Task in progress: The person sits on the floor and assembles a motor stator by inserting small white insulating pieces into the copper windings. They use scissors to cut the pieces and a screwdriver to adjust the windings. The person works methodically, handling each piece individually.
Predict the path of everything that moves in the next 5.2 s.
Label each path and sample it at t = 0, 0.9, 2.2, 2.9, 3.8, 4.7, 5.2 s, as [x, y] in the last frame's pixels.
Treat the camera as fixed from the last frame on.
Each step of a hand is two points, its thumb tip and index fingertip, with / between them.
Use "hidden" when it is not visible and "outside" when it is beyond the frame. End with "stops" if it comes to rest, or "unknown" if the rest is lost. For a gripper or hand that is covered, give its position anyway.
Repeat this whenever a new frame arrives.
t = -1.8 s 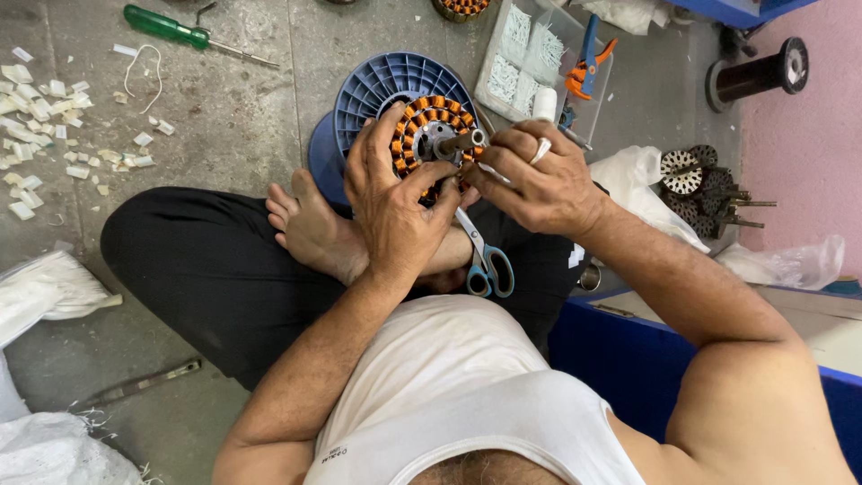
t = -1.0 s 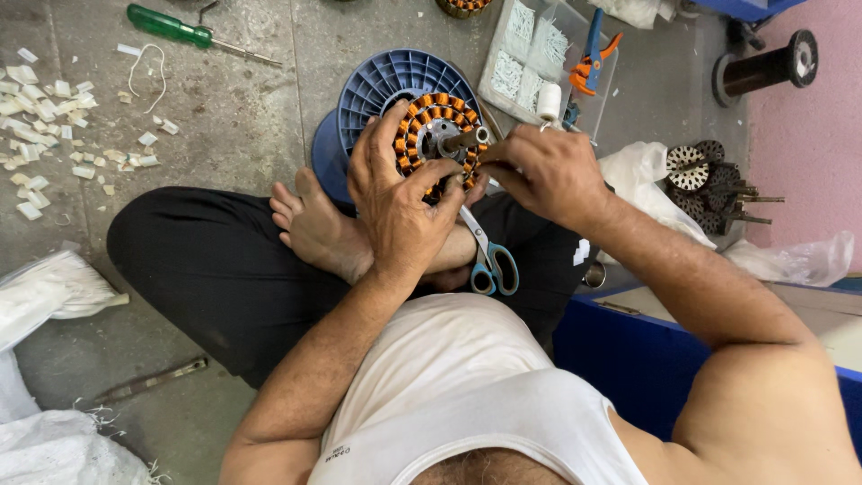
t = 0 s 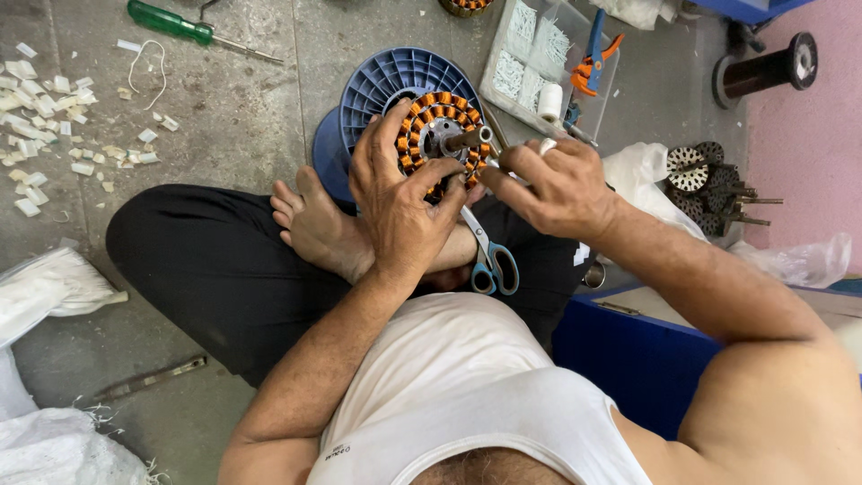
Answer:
copper-wound motor stator: [442, 140] [438, 141] [432, 142] [412, 138] [418, 143] [414, 149] [414, 149]
small white insulating paper piece: [582, 249] [582, 249] [582, 249] [582, 249] [564, 246] [512, 273] [538, 276]
left hand: [465, 185]/[460, 171] [461, 184]/[455, 170] [453, 183]/[448, 169] [423, 185]/[424, 167] [421, 183]/[420, 166] [497, 283]/[494, 260] [532, 294]/[535, 268]
right hand: [488, 184]/[488, 172] [486, 184]/[475, 167] [469, 187]/[477, 159] [596, 231]/[599, 225] [567, 258]/[569, 251] [513, 287]/[519, 259] [527, 280]/[535, 261]

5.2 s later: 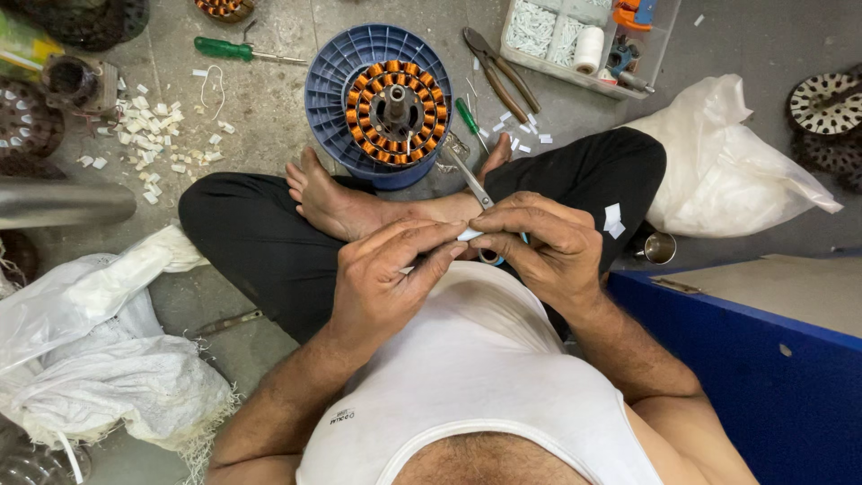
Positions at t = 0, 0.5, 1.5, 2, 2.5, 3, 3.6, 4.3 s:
small white insulating paper piece: [469, 234] hidden hidden [455, 151] [451, 134] [424, 142] [417, 148] hidden
left hand: [461, 253]/[457, 225] [467, 433]/[510, 454] [475, 443]/[503, 441] [325, 134]/[302, 95] [355, 169]/[325, 114] [412, 137]/[408, 124] [410, 148]/[407, 142] [407, 145]/[407, 140]
right hand: [478, 240]/[479, 220] [610, 462]/[596, 441] [596, 385]/[596, 383] [461, 157]/[458, 152] [456, 136]/[455, 131] [433, 146]/[443, 140] [423, 151]/[439, 146] [416, 154]/[431, 146]

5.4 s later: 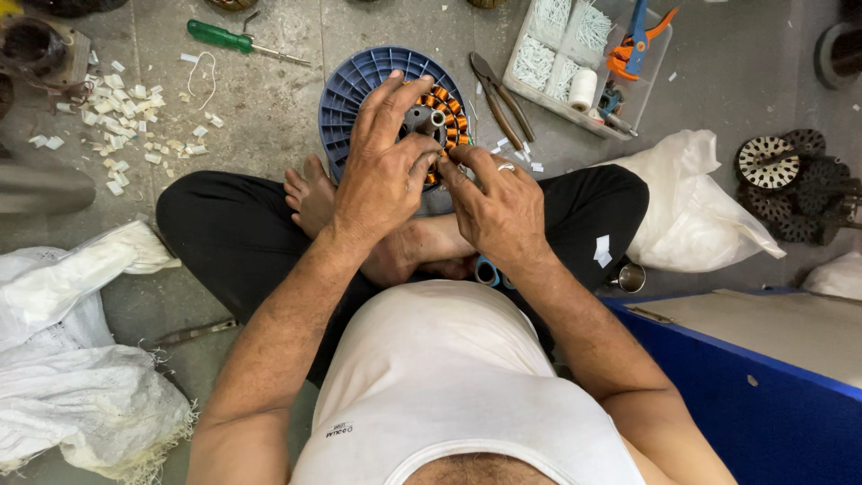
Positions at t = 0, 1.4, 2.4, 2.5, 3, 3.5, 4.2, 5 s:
copper-wound motor stator: [422, 133] [432, 130] [475, 141] stops
small white insulating paper piece: [602, 245] [605, 244] [522, 262] [516, 258] [513, 259] [523, 271] hidden hidden
left hand: [434, 157]/[435, 150] [419, 167]/[424, 153] [531, 272]/[534, 248] [517, 258]/[518, 239] [510, 271]/[515, 243] [522, 279]/[522, 264] outside [524, 372]/[549, 356]
right hand: [451, 185]/[440, 162] [609, 253]/[621, 249] [531, 267]/[532, 257] [525, 266]/[524, 247] [520, 270]/[525, 248] [523, 276]/[529, 260] [657, 463]/[652, 462] [664, 384]/[638, 393]

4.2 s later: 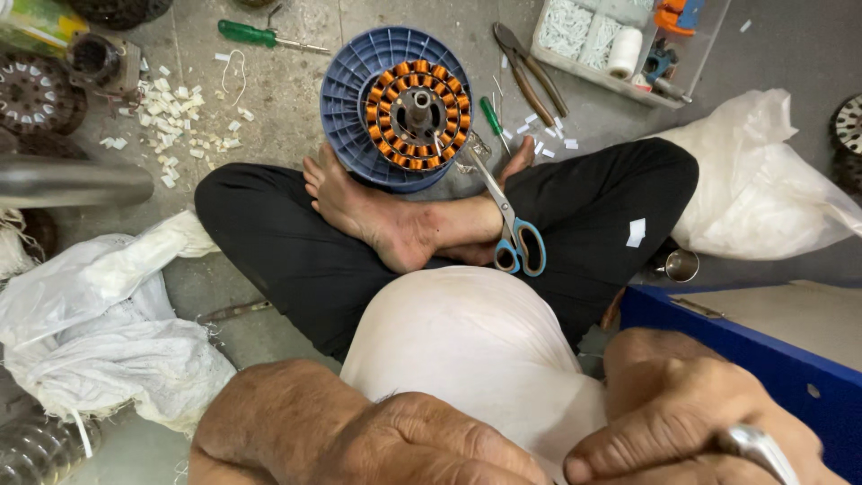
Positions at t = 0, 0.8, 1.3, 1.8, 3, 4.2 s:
copper-wound motor stator: [418, 115] [418, 115] [418, 115] [437, 107] [416, 109] [397, 120]
left hand: outside [477, 360]/[500, 345] [445, 169]/[454, 155] [449, 154]/[445, 153] [448, 156]/[445, 150] [428, 180]/[342, 104]
right hand: [640, 466]/[634, 465] [618, 388]/[597, 393] [490, 178]/[499, 179] [479, 170]/[488, 175] [464, 179]/[460, 163] [436, 146]/[445, 139]

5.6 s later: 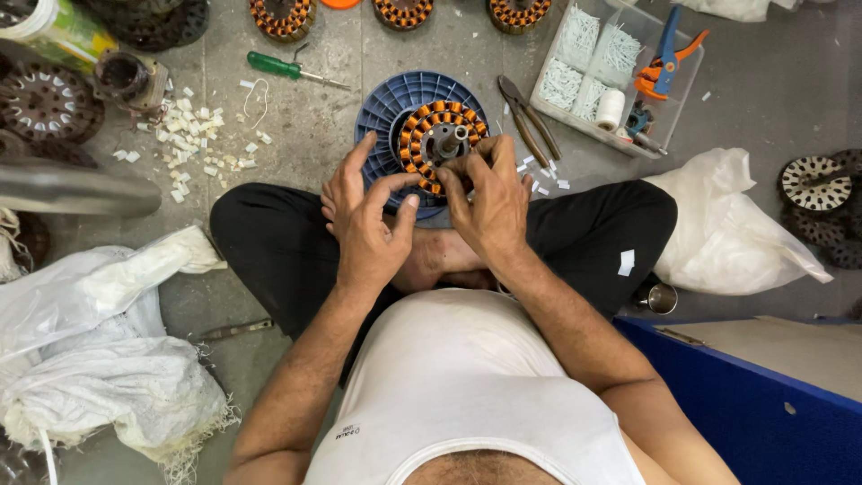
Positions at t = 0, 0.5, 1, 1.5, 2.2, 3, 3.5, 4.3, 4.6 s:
blue-handled scissors: [506, 250] [506, 250] [506, 250] [506, 250] [506, 250] [514, 239] [540, 240] [544, 260] [534, 239]
thin white insulating sleeve: hidden hidden hidden hidden hidden [478, 238] [508, 212] [532, 211] [478, 219]
left hand: [417, 202]/[413, 183] [459, 186]/[458, 172] [454, 167]/[439, 156] [355, 192]/[344, 178] [415, 214]/[406, 202] [477, 243]/[476, 230] [505, 225]/[502, 209] [529, 224]/[525, 208] [479, 229]/[473, 216]
right hand: [442, 177]/[455, 171] [463, 173]/[478, 165] [654, 147]/[665, 143] [562, 169]/[563, 158] [493, 144]/[505, 135] [514, 274]/[527, 255] [531, 299]/[528, 236] [517, 336]/[522, 249] [522, 299]/[533, 233]

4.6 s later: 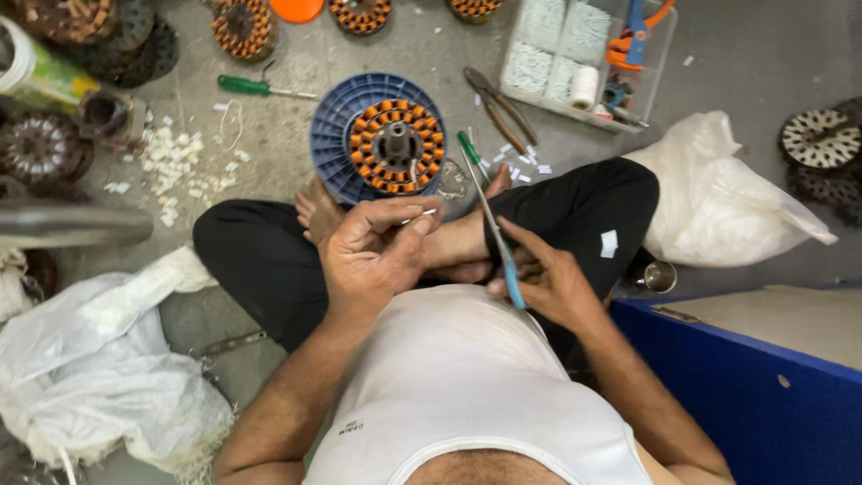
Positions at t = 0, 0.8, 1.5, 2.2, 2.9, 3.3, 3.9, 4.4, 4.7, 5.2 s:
blue-handled scissors: [494, 232] [474, 243] [439, 262] stops
thin white insulating sleeve: [420, 216] [412, 233] [417, 193] [423, 147] [429, 134] [433, 132] [428, 142] [407, 154] hidden hidden
left hand: [423, 225]/[415, 212] [419, 239]/[413, 222] [402, 210]/[387, 174] [413, 168]/[407, 157] [418, 161]/[409, 151] [419, 163]/[412, 153] [420, 162]/[412, 150] [407, 165]/[402, 155] [399, 167]/[393, 146] [397, 150]/[395, 140]
right hand: [495, 294]/[504, 226] [426, 231]/[423, 220] [410, 176]/[419, 166] [429, 141]/[439, 141] [431, 142]/[433, 108] [432, 143]/[434, 110] [424, 153]/[426, 119] [412, 158]/[444, 71] [411, 164]/[429, 77] [403, 174]/[407, 86]

